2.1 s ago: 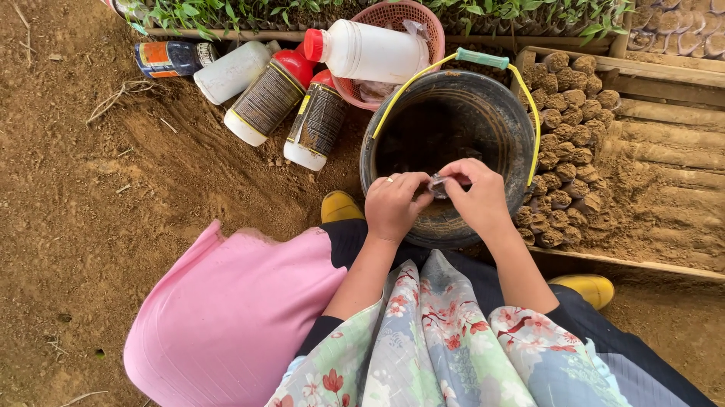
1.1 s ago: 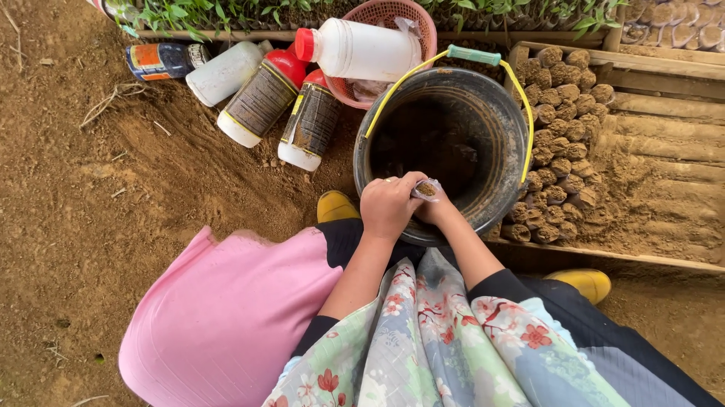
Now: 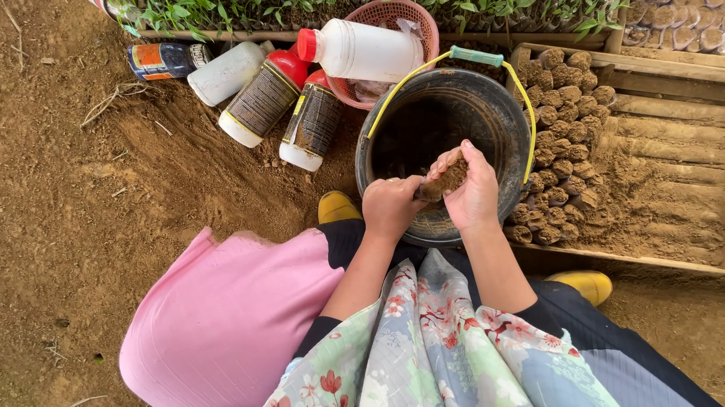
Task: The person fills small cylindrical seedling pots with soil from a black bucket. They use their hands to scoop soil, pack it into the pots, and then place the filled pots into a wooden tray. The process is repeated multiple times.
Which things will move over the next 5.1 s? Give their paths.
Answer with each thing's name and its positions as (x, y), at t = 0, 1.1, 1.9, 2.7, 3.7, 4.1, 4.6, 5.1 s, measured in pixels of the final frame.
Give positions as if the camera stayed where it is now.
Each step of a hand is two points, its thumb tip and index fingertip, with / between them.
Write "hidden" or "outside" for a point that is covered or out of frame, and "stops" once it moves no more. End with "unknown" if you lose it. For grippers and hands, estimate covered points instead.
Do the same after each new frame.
left hand: (423, 202)/(420, 180) (416, 196)/(419, 182) (411, 188)/(420, 186) (415, 187)/(422, 186) (436, 199)/(430, 174) stops
right hand: (469, 142)/(452, 162) (437, 201)/(441, 185) (452, 163)/(460, 167) (462, 150)/(439, 172) (441, 194)/(434, 189) (441, 206)/(427, 194) (441, 199)/(442, 194) (433, 181)/(435, 179)

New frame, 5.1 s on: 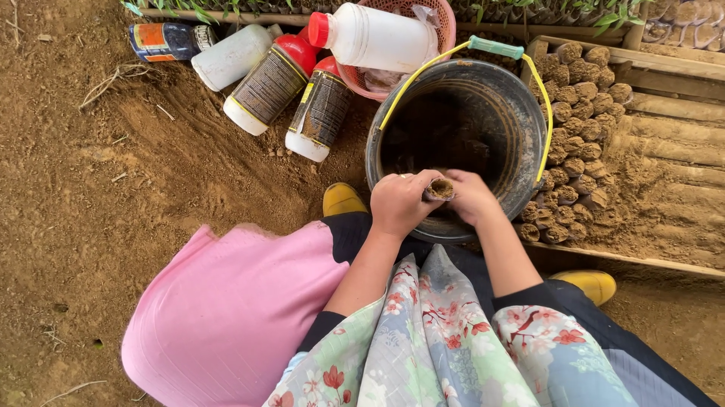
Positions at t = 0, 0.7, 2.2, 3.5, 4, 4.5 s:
left hand: (440, 197)/(434, 178) (436, 199)/(427, 182) (441, 197)/(433, 175) (444, 196)/(438, 159) (439, 200)/(431, 171) (442, 202)/(428, 178)
right hand: (438, 178)/(439, 176) (468, 146)/(456, 170) (443, 193)/(440, 200) (453, 174)/(450, 163) (481, 144)/(462, 162) (472, 156)/(449, 163)

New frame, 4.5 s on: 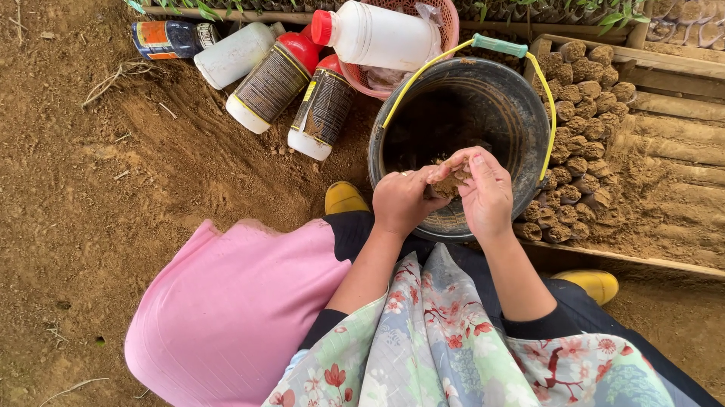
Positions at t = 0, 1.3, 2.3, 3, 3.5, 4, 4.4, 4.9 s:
small plastic seedling pot: (442, 188) (436, 189) (442, 191) (442, 193) (440, 195) (548, 191) (718, 219) (639, 236)
left hand: (445, 202)/(431, 177) (435, 188)/(432, 175) (447, 195)/(437, 171) (443, 189)/(434, 145) (426, 188)/(430, 139) (509, 199)/(490, 110) (619, 219)/(668, 130) (610, 234)/(638, 209)
right hand: (476, 155)/(453, 162) (431, 189)/(435, 200) (458, 187)/(448, 172) (471, 214)/(443, 161) (416, 223)/(433, 169) (505, 212)/(510, 148) (632, 225)/(633, 184) (590, 252)/(595, 236)

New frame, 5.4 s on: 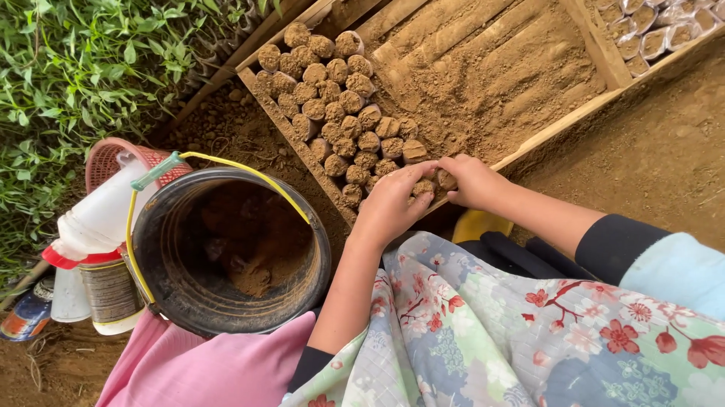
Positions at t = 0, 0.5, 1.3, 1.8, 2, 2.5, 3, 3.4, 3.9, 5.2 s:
small plastic seedling pot: (446, 179) (446, 185) (439, 193) (417, 217) stops
small plastic seedling pot: hidden hidden hidden hidden hidden hidden (254, 204) (243, 243) (266, 276) (269, 266)
left hand: (428, 197)/(435, 163) (419, 207)/(424, 173) (440, 341)/(428, 333) outside/(339, 390) (343, 383)/(348, 353) (345, 350)/(341, 323) (339, 320)/(322, 303) (275, 292)/(278, 285) (237, 295)/(237, 273) (259, 279)/(256, 283)
right hand: (448, 198)/(439, 168) (457, 195)/(438, 173) (457, 197)/(437, 182) (448, 186)/(430, 174) (380, 199)/(391, 195) (257, 216)/(262, 216) (269, 210)/(259, 205) (266, 241)/(253, 235) (285, 270)/(286, 264) (283, 261)/(280, 249)

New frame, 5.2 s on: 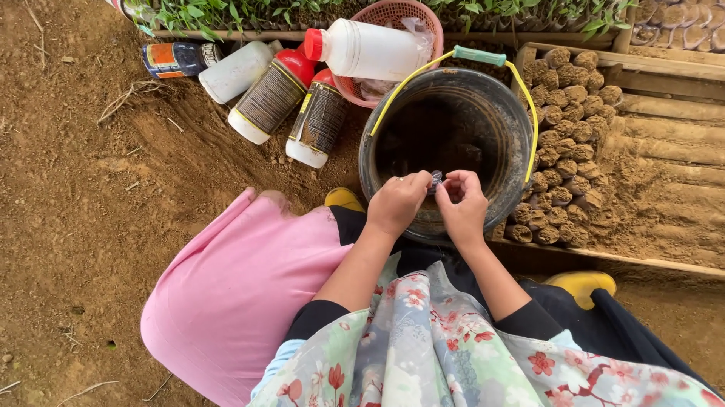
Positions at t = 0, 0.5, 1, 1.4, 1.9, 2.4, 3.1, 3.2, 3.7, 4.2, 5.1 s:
left hand: (423, 185)/(423, 186) (417, 184)/(423, 166) stops
right hand: (439, 188)/(448, 178) (444, 185)/(439, 172) (421, 202)/(422, 195) (412, 206)/(417, 201) (433, 188)/(436, 173) (431, 196)/(430, 176) (432, 184)/(430, 170) (439, 182)/(435, 170) (424, 210)/(430, 202) (438, 193)/(439, 177) (425, 182)/(429, 170)

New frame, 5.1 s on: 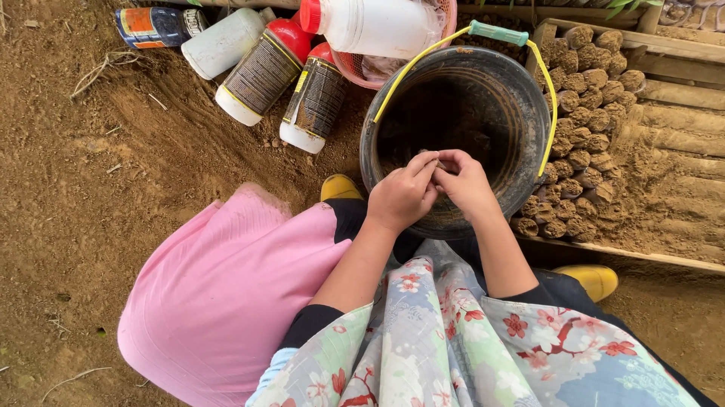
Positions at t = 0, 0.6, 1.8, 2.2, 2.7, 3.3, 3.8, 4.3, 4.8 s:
small plastic seedling pot: (438, 173) (440, 179) (447, 187) (445, 184) (444, 186) (443, 187) (436, 188) (441, 185) (440, 179)
left hand: (427, 181)/(434, 157) (436, 187)/(439, 152) (446, 193)/(440, 173) (443, 193)/(438, 172) (441, 192)/(439, 174) (443, 196)/(439, 175) (443, 189)/(437, 170) (444, 199)/(438, 169) (442, 190)/(437, 164)
right hand: (432, 169)/(436, 156) (451, 186)/(445, 165) (443, 176)/(449, 160) (473, 186)/(469, 167) (459, 193)/(448, 181) (487, 196)/(456, 188) (464, 197)/(442, 189) (495, 186)/(463, 164) (443, 180)/(443, 181)

